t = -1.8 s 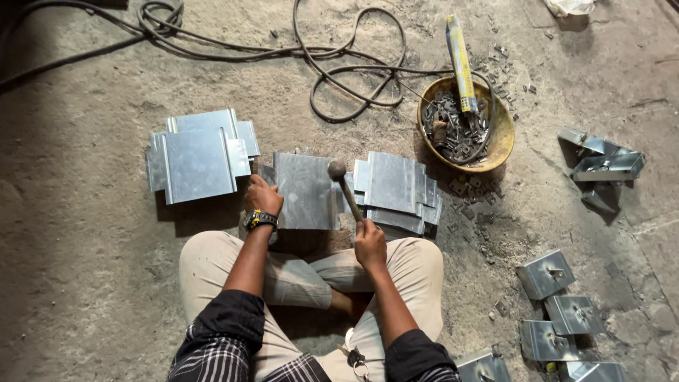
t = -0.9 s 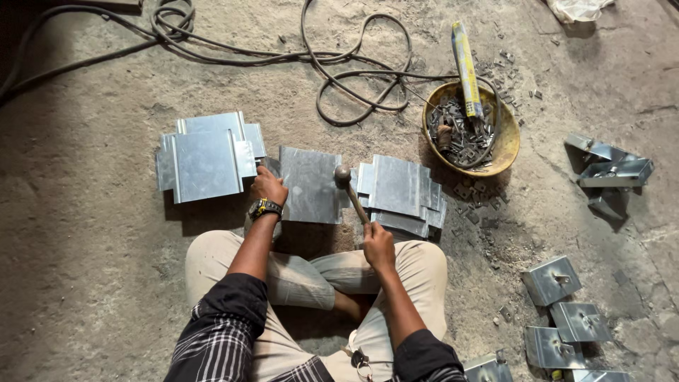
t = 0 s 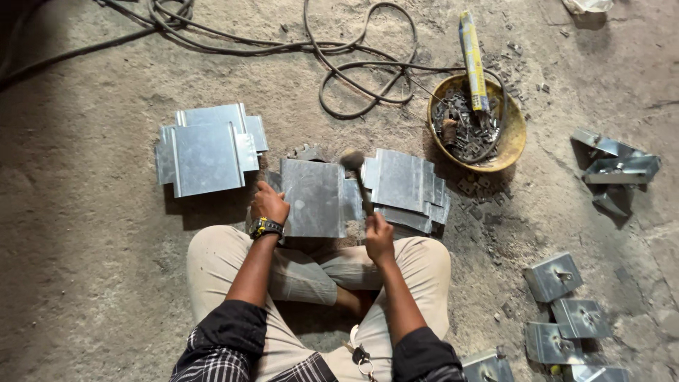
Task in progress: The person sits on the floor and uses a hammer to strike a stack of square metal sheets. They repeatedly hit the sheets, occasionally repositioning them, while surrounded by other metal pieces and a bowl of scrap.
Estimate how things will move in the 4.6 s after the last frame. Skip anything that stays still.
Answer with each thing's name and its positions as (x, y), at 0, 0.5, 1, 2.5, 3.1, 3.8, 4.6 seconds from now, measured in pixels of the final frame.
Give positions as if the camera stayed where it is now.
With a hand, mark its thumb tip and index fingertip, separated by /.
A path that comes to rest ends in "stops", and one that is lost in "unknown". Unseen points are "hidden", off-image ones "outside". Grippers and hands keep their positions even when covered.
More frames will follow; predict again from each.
hammer with wooden handle: (360, 181) (356, 181) (360, 176) (371, 171) (386, 177) (415, 171) (344, 192)
square metal sheet with side tabs: (312, 198) (311, 197) (311, 200) (293, 184) (297, 176) (323, 198) (306, 186)
left hand: (282, 195)/(266, 191) (282, 195)/(265, 190) (281, 195)/(265, 190) (266, 182)/(249, 170) (264, 178)/(259, 172) (296, 222)/(318, 210) (311, 205)/(302, 173)
right hand: (370, 214)/(366, 218) (368, 209)/(366, 214) (372, 208)/(368, 215) (377, 213)/(371, 218) (390, 212)/(383, 221) (408, 207)/(397, 215) (352, 220)/(354, 228)

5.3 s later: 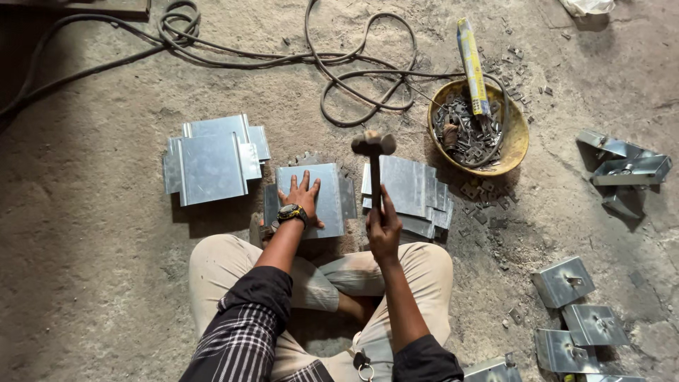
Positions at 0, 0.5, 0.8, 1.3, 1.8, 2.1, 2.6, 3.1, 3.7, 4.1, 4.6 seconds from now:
hammer with wooden handle: (375, 172) (362, 172) (365, 168) (364, 176) (352, 176) (367, 170) (362, 184) (364, 182) (350, 188) (352, 189) (356, 189)
square metal sheet with side tabs: (310, 201) (309, 203) (310, 201) (311, 194) (310, 190) (312, 190) (310, 185) (309, 181) (307, 178) stops
left hand: (323, 229)/(319, 178) (323, 229)/(318, 179) (324, 227)/(319, 178) (325, 220)/(318, 173) (320, 218)/(318, 174) (322, 213)/(319, 170) (319, 208)/(317, 165) (320, 204)/(315, 163) stops
right hand: (371, 211)/(382, 187) (367, 204)/(372, 183) (364, 197)/(370, 175) (364, 202)/(370, 180) (358, 206)/(361, 184) (372, 209)/(374, 185) (363, 212)/(370, 191) (361, 210)/(370, 189) (357, 222)/(359, 201) (363, 219)/(364, 199) (364, 225)/(365, 206)

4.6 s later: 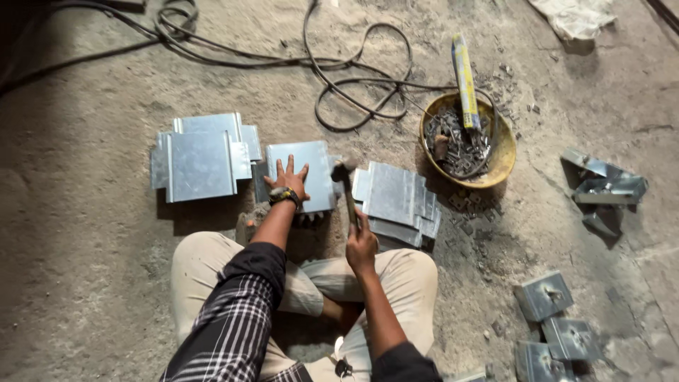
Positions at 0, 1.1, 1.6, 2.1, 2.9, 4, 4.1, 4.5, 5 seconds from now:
hammer with wooden handle: (347, 192) (340, 198) (341, 198) (346, 191) (343, 196) (363, 183) (357, 187) (362, 193) (344, 203)
square metal sheet with side tabs: (300, 177) (299, 170) (299, 168) (298, 163) (300, 163) (304, 190) stops
left hand: (311, 202)/(308, 165) (310, 204)/(307, 166) (310, 200)/(307, 163) (311, 197)/(307, 160) (313, 196)/(308, 159) (313, 226)/(313, 188) stops
right hand: (354, 228)/(356, 210) (347, 225)/(347, 207) (351, 230)/(351, 209) (355, 225)/(354, 208) (356, 227)/(356, 208) (365, 225)/(371, 206) (359, 222)/(361, 204) (365, 229)/(368, 211) (354, 233)/(356, 218)

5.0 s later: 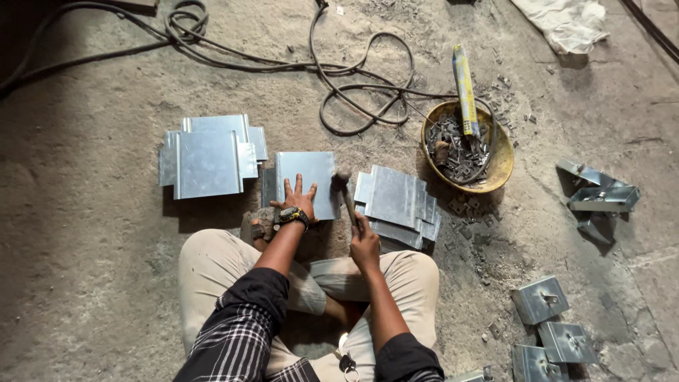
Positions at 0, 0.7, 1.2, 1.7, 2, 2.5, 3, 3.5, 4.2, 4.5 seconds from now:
hammer with wooden handle: (347, 197) (348, 187) (345, 186) (346, 196) (364, 192) (347, 201) (349, 196) (353, 189) (365, 191) (352, 202)
square metal sheet with side tabs: (307, 186) (306, 202) (307, 207) (303, 205) (306, 207) (308, 205) (302, 200) (294, 204) (295, 194) (295, 194)
left hand: (320, 222)/(317, 182) (317, 223)/(309, 177) (318, 226)/(310, 179) (312, 225)/(307, 178) (313, 224)/(309, 178) (317, 223)/(310, 177) (310, 222)/(303, 174) (304, 225)/(295, 178) (301, 214)/(294, 169) (302, 212)/(295, 166)
right hand: (356, 227)/(358, 212) (354, 220)/(354, 206) (353, 215)/(352, 199) (357, 225)/(357, 209) (367, 220)/(369, 206) (356, 230)/(357, 217) (359, 228)/(360, 215) (360, 222)/(361, 202) (365, 231)/(369, 214) (360, 229)/(361, 214)

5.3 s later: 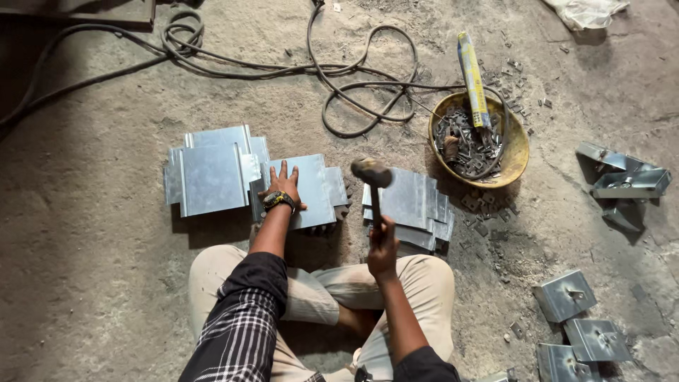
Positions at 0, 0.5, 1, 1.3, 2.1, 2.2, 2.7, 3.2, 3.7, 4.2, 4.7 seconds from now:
hammer with wooden handle: (375, 196) (361, 197) (364, 204) (380, 196) (352, 199) (351, 198) (370, 188) (360, 184) (361, 186) (366, 187) (367, 196)
square metal sheet with side tabs: (298, 192) (298, 184) (299, 181) (294, 186) (313, 202) (312, 201) (314, 213) stops
left hand: (307, 207)/(296, 163) (307, 202)/(293, 158) (311, 194)/(288, 160) (324, 206)/(297, 200) (333, 232)/(335, 210) (331, 222)/(328, 209) (329, 239)/(321, 188) (327, 237)/(319, 188) (326, 235)/(320, 187) (324, 236)/(320, 188) (318, 237)/(321, 188)
right hand: (375, 226)/(378, 214) (372, 231)/(369, 218) (375, 231)/(375, 226) (385, 228)/(384, 223) (361, 227)/(363, 224) (357, 232)/(360, 229) (374, 219)/(372, 216) (364, 213)/(361, 204) (366, 217)/(362, 211) (374, 215)/(368, 210) (373, 221)/(369, 209)

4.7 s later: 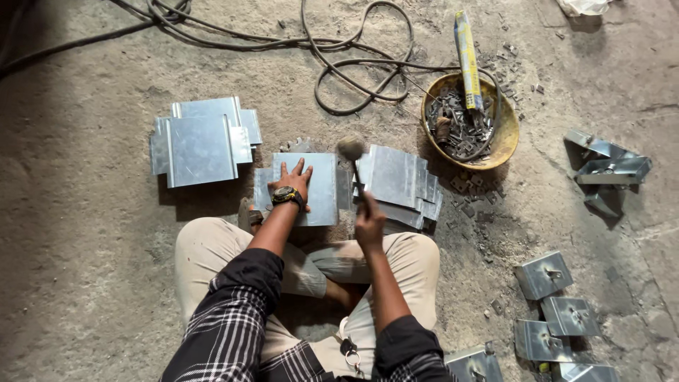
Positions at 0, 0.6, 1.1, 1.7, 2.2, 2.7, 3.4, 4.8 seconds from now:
hammer with wooden handle: (356, 174) (343, 174) (338, 182) (341, 180) (348, 177) (355, 185) (361, 176) (370, 178)
square metal sheet with side tabs: (304, 189) (301, 169) (299, 169) (298, 165) (302, 160) (305, 160) (302, 156) (301, 153)
left hand: (307, 214)/(312, 166) (309, 196)/(304, 150) (307, 190)/(303, 147) (316, 195)/(304, 154) (316, 191)/(306, 151) (315, 189)/(309, 149) (305, 180)/(306, 144) (301, 183)/(306, 147)
right hand: (361, 199)/(358, 187) (349, 205)/(351, 190) (343, 207)/(350, 187) (350, 204)/(355, 189) (353, 205)/(351, 198) (355, 209)/(351, 202) (362, 212)/(354, 217) (373, 219)/(367, 214)

